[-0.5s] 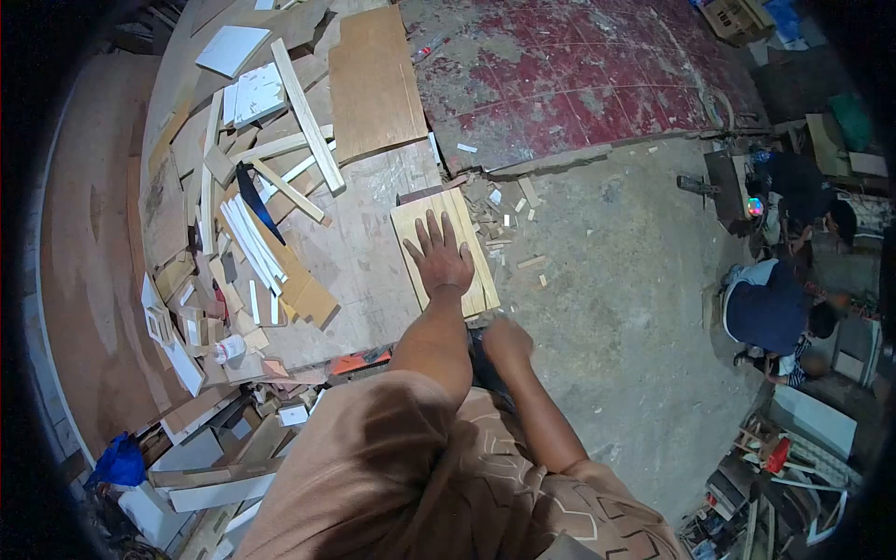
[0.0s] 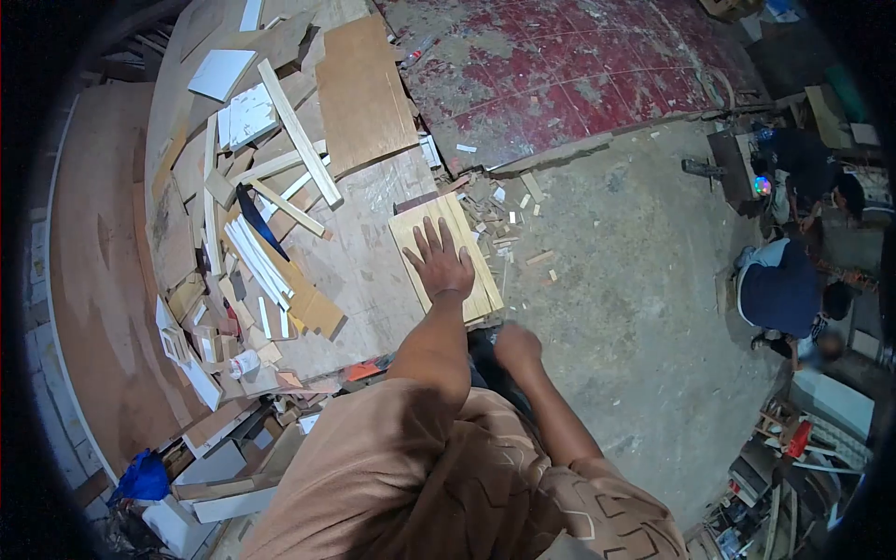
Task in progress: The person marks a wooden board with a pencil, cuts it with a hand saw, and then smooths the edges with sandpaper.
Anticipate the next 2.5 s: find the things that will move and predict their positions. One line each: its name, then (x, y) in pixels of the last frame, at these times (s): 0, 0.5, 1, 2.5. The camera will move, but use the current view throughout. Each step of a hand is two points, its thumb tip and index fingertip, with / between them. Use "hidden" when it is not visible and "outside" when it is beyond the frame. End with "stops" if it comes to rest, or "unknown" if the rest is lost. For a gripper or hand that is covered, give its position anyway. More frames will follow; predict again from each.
right hand: (504, 335)/(507, 336) (513, 352)/(512, 354) (505, 350)/(508, 347) (500, 327)/(500, 328)

